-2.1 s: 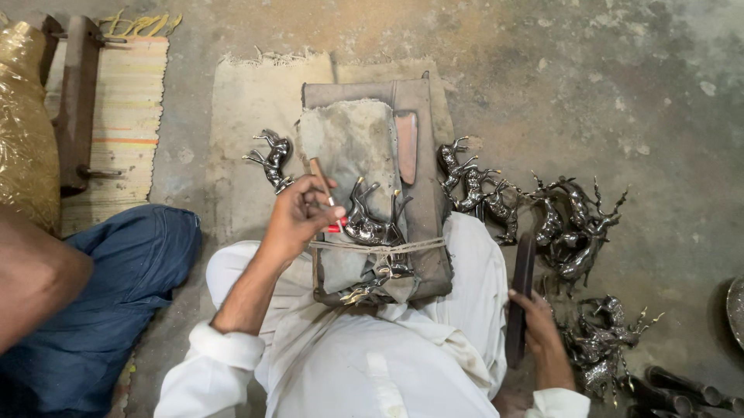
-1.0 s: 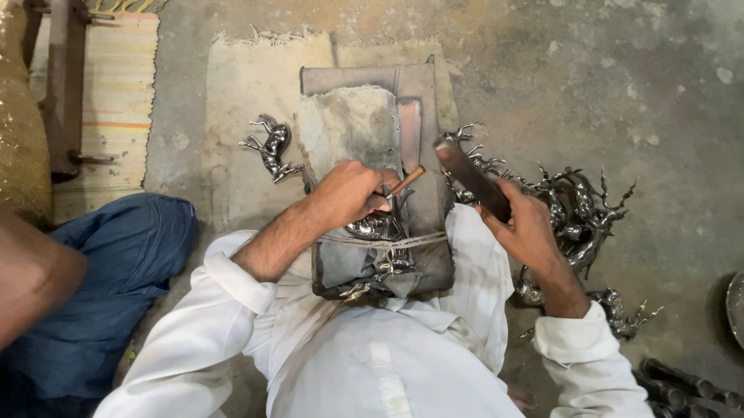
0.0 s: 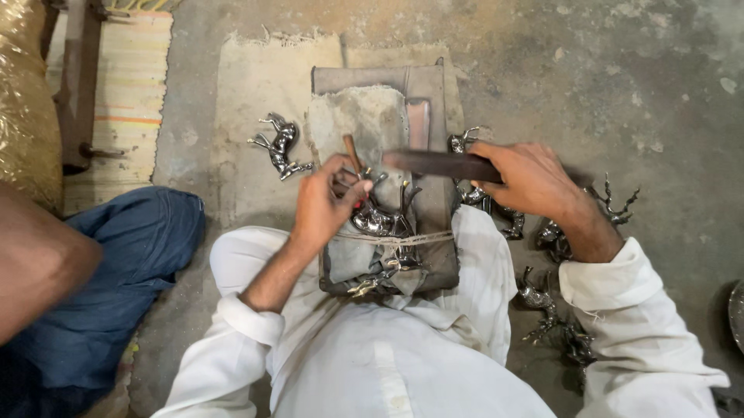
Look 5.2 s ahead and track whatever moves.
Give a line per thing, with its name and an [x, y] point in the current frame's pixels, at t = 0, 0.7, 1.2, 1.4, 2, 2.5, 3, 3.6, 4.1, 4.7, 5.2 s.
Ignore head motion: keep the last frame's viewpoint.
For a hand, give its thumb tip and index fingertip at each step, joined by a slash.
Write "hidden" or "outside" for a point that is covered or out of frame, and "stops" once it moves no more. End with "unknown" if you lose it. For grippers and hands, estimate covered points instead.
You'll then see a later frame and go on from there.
small wooden-handled chisel: [355, 159] [408, 189] [397, 177] [399, 178] [378, 172] [371, 174] [395, 181] [389, 174] [381, 172] [357, 181] [347, 155]
dark wooden mallet stick: [482, 168] [493, 175] [487, 185] [479, 177] [467, 122] [459, 113] [484, 168] [489, 150] [475, 146] [440, 122] [453, 153]
left hand: [372, 186]/[363, 170] [394, 211]/[402, 190] [387, 200]/[395, 176] [389, 200]/[396, 177] [379, 197]/[371, 181] [377, 197]/[364, 183] [388, 207]/[389, 185] [383, 200]/[383, 178] [381, 197]/[374, 178] [370, 200]/[353, 188] [363, 185]/[355, 164]
right hand: [478, 184]/[472, 155] [494, 197]/[504, 171] [486, 209]/[500, 185] [488, 197]/[489, 168] [472, 150]/[476, 127] [464, 143]/[466, 117] [492, 186]/[489, 158] [482, 179]/[496, 159] [471, 162]/[464, 140] [446, 135]/[427, 102] [453, 185]/[455, 164]

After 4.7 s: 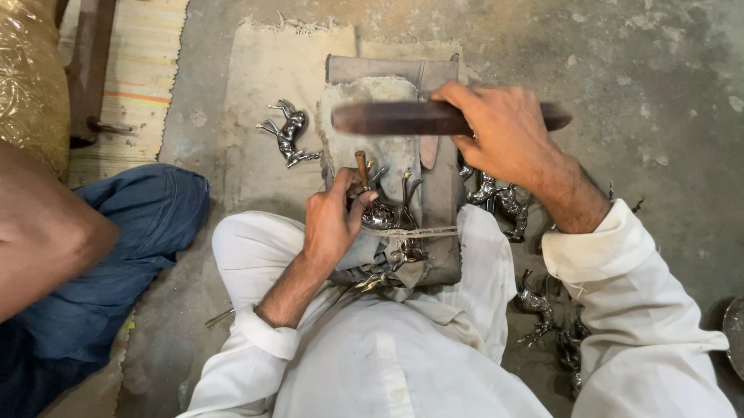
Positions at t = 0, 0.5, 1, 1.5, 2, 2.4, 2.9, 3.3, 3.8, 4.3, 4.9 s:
small wooden-handled chisel: [364, 173] [355, 147] [400, 166] [384, 163] [352, 165] [348, 172] [349, 174] [336, 177] [336, 182] [383, 164] [386, 165]
dark wooden mallet stick: [451, 118] [461, 151] [485, 163] [480, 139] [440, 86] [450, 106] [439, 96] [439, 100] [452, 106] [455, 144] [488, 131]
left hand: [375, 193]/[360, 180] [369, 178]/[362, 156] [390, 192]/[397, 166] [382, 188]/[376, 168] [371, 185]/[350, 175] [367, 187]/[344, 181] [370, 188]/[348, 182] [362, 190]/[340, 188] [361, 190]/[339, 191] [385, 190]/[377, 163] [382, 191]/[381, 168]
right hand: [457, 132]/[440, 97] [459, 183]/[462, 162] [478, 187]/[489, 162] [470, 152]/[468, 126] [440, 103]/[421, 74] [446, 123]/[422, 104] [430, 107]/[409, 85] [441, 120]/[428, 90] [430, 127]/[415, 101] [450, 171]/[462, 147] [479, 145]/[470, 119]

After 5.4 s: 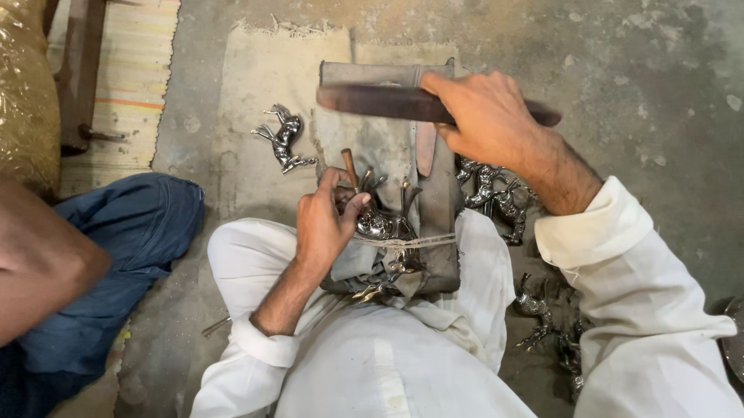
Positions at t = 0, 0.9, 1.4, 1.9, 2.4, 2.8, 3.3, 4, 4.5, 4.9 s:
small wooden-handled chisel: [351, 171] [332, 195] [393, 172] [388, 174] [362, 194] [359, 204] [361, 210] [395, 194] [414, 201] [417, 209]
dark wooden mallet stick: [439, 106] [448, 130] [464, 169] [469, 174] [459, 207] [460, 211] [461, 178] [497, 175] [495, 201] [525, 209]
left hand: [367, 195]/[350, 182] [353, 199]/[334, 198] [385, 200]/[388, 174] [378, 199]/[379, 177] [382, 214]/[363, 205] [380, 215]/[362, 208] [380, 214]/[361, 210] [397, 213]/[390, 188] [404, 224]/[409, 198] [400, 228]/[411, 205]
right hand: [443, 125]/[426, 90] [424, 158]/[407, 125] [458, 195]/[467, 173] [476, 193]/[475, 156] [448, 231]/[462, 216] [448, 229]/[463, 210] [465, 188]/[456, 156] [506, 196]/[502, 166] [500, 220]/[511, 205] [498, 227]/[512, 212]

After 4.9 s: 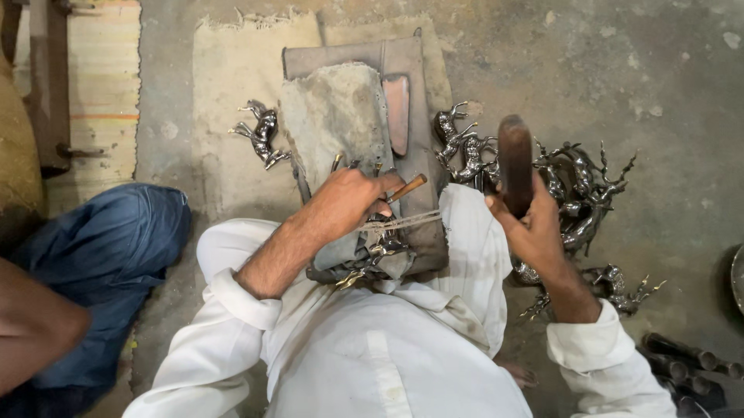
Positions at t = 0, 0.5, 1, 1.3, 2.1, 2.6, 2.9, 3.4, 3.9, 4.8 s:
small wooden-handled chisel: [405, 190] [406, 185] [394, 181] [400, 188] [347, 169] [358, 168] [365, 163] [388, 168] [404, 176] [400, 175]
dark wooden mallet stick: [515, 178] [500, 189] [493, 218] [492, 193] [454, 183] [454, 123] [479, 118] [479, 137] [486, 156] [478, 175]
left hand: [390, 211]/[398, 186] [387, 206]/[398, 182] [387, 206]/[388, 186] [387, 211]/[395, 186] [363, 188]/[343, 179] [369, 189]/[351, 175] [374, 188]/[360, 170] [386, 195]/[384, 171] [389, 201]/[399, 174] [387, 200]/[396, 175]
right hand: [489, 199]/[502, 182] [480, 206]/[494, 195] [487, 226]/[476, 201] [478, 207]/[494, 196] [449, 199]/[458, 178] [455, 140]/[433, 110] [474, 132]/[448, 105] [479, 155]/[486, 135] [484, 184]/[495, 158] [483, 194]/[490, 164]

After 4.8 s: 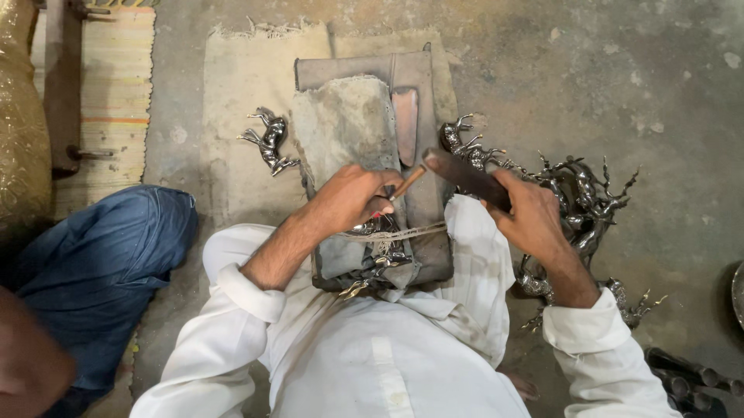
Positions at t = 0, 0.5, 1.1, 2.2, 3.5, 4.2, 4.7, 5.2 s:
small wooden-handled chisel: [406, 185] [383, 168] [394, 171] [419, 198] [414, 201] [356, 200] [382, 195] [394, 197]
dark wooden mallet stick: [482, 186] [465, 152] [487, 151] [479, 215] [465, 230] [460, 197] [483, 183] [494, 197]
left hand: [392, 208]/[401, 184] [384, 196]/[376, 172] [389, 199]/[395, 178] [396, 216]/[408, 196] [390, 217]/[401, 201] [369, 214]/[352, 206] [381, 211]/[374, 196] [386, 217]/[385, 197]
right hand: [487, 205]/[494, 175] [466, 168]/[462, 137] [484, 182]/[493, 160] [473, 233]/[486, 213] [467, 255]/[476, 237] [463, 202]/[466, 180] [484, 193]/[477, 169] [494, 207]/[489, 174]

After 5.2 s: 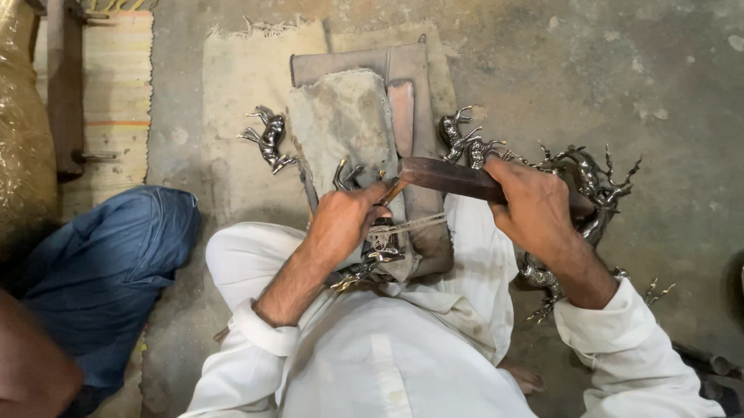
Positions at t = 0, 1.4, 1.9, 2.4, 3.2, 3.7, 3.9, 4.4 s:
small wooden-handled chisel: [394, 192] [365, 189] [394, 181] [401, 188] [410, 199] [378, 183] [391, 190] [408, 191]
dark wooden mallet stick: [494, 188] [470, 157] [483, 156] [478, 204] [509, 192] [475, 170] [483, 172] [486, 195]
left hand: [386, 211]/[385, 192] [376, 203]/[363, 193] [388, 206]/[386, 184] [393, 214]/[398, 188] [390, 215]/[400, 196] [379, 204]/[368, 186] [384, 209]/[377, 193] [390, 210]/[398, 189]
right hand: [495, 198]/[488, 165] [468, 162]/[452, 138] [491, 176]/[490, 152] [493, 221]/[488, 195] [482, 215]/[496, 199] [465, 184]/[483, 163] [485, 186]/[480, 158] [481, 217]/[489, 197]

